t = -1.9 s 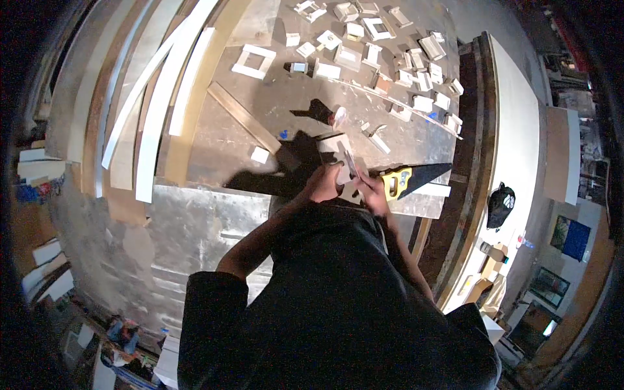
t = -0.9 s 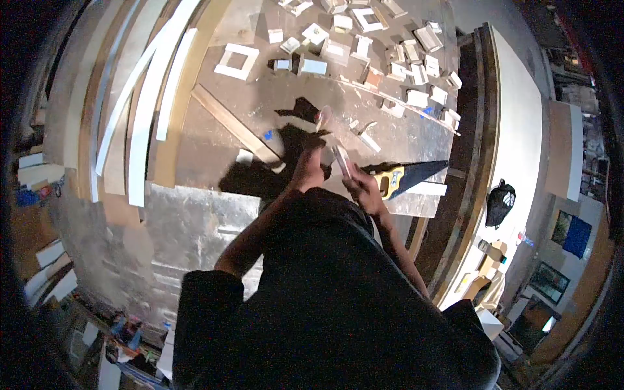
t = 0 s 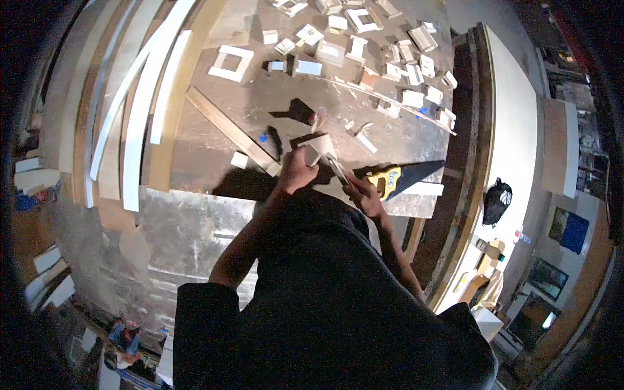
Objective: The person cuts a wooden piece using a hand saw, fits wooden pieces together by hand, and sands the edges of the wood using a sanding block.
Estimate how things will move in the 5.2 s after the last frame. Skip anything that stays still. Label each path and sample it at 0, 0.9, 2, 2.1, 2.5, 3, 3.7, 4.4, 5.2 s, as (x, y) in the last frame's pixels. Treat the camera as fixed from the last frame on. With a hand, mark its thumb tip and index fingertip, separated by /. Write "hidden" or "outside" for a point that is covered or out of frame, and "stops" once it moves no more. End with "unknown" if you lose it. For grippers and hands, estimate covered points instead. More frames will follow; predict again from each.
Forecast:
long narrow sanding block: (339, 173) (331, 164) (327, 159) (338, 166) (337, 158) (332, 154) (336, 153) (334, 153) (342, 163)
left hand: (316, 163)/(312, 150) (316, 171)/(316, 157) (311, 161)/(309, 150) (315, 164)/(312, 155) (313, 158)/(311, 147) (322, 159)/(319, 147) (327, 165)/(324, 157) (327, 157)/(318, 150) (320, 153)/(311, 139)
right hand: (345, 188)/(344, 174) (335, 182)/(335, 163) (334, 177)/(336, 160) (340, 179)/(341, 162) (341, 176)/(342, 164) (337, 169)/(336, 160) (340, 168)/(338, 159) (335, 168)/(336, 160) (344, 178)/(347, 167)

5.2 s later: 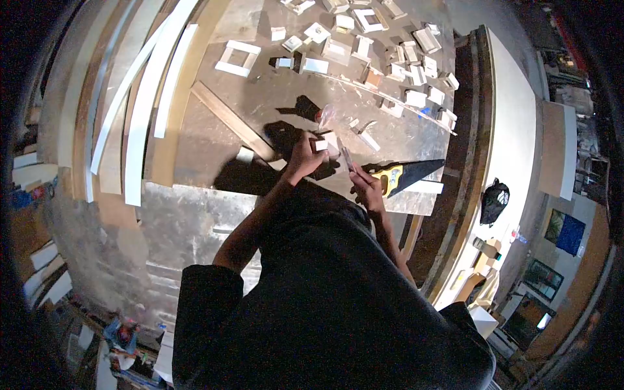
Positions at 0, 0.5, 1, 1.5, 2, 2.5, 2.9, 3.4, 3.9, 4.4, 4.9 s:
long narrow sanding block: (348, 160) (357, 172) (358, 171) (382, 180) (375, 173) (377, 184) (369, 170) (375, 170) (367, 169) (359, 174) (364, 174)
small white-faced wooden piece: (327, 145) (334, 164) (339, 169) (349, 162) (365, 180) (348, 159) (351, 168) (346, 157) (346, 154) (340, 159) (342, 160)
left hand: (326, 150)/(317, 136) (311, 164)/(324, 157) (334, 166)/(337, 158) (358, 166)/(349, 156) (376, 196)/(369, 190) (361, 170)/(350, 168) (356, 182)/(350, 167) (348, 164)/(343, 155) (351, 168)/(346, 143) (346, 169)/(336, 148) (347, 164)/(336, 152)
right hand: (350, 175)/(352, 164) (360, 186)/(360, 175) (357, 186)/(362, 169) (378, 177)/(379, 163) (380, 190)/(377, 172) (384, 201)/(381, 183) (372, 189)/(371, 169) (380, 182)/(377, 167) (371, 185)/(371, 168) (365, 192)/(364, 175) (368, 192)/(369, 174)

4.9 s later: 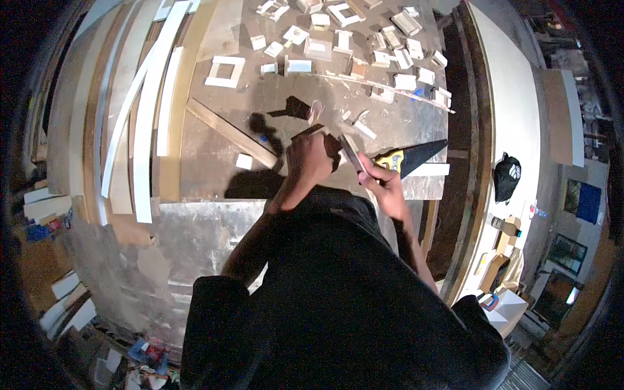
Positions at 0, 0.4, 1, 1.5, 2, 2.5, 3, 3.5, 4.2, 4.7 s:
long narrow sanding block: (354, 158) (353, 149) (362, 156) (356, 163) (352, 146) (363, 147) (352, 144) (359, 159) (351, 172) (370, 164)
small white-faced wooden piece: (331, 148) (332, 141) (328, 138) (322, 134) (332, 141) (323, 137) (335, 154) (342, 173) (326, 189) (330, 186)
left hand: (337, 152)/(324, 142) (334, 149)/(322, 140) (331, 146)/(319, 134) (328, 142)/(316, 127) (335, 146)/(324, 139) (332, 145)/(320, 145) (347, 166)/(339, 165) (350, 184)/(352, 182) (328, 180)/(347, 197) (344, 173)/(345, 181)
right hand: (360, 175)/(359, 158) (357, 161)/(356, 145) (369, 169)/(366, 153) (366, 179)/(362, 159) (359, 162)/(359, 141) (368, 169)/(368, 149) (364, 167)/(360, 147) (371, 183)/(364, 160) (363, 183)/(354, 169) (380, 178)/(371, 156)

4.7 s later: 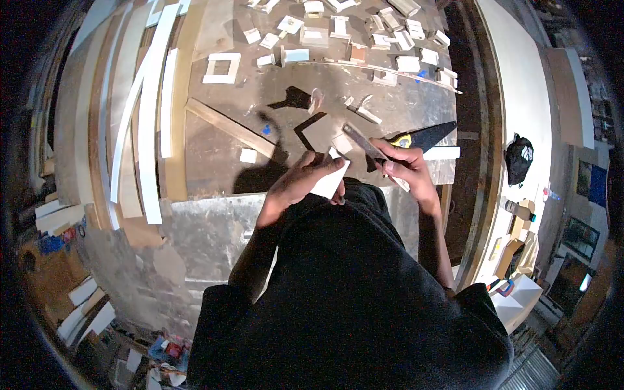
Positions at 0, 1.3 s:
small white-faced wooden piece: (331, 176) (340, 145)
left hand: (343, 162)/(347, 171) (333, 147)/(311, 122)
right hand: (382, 166)/(372, 143) (384, 166)/(385, 158)

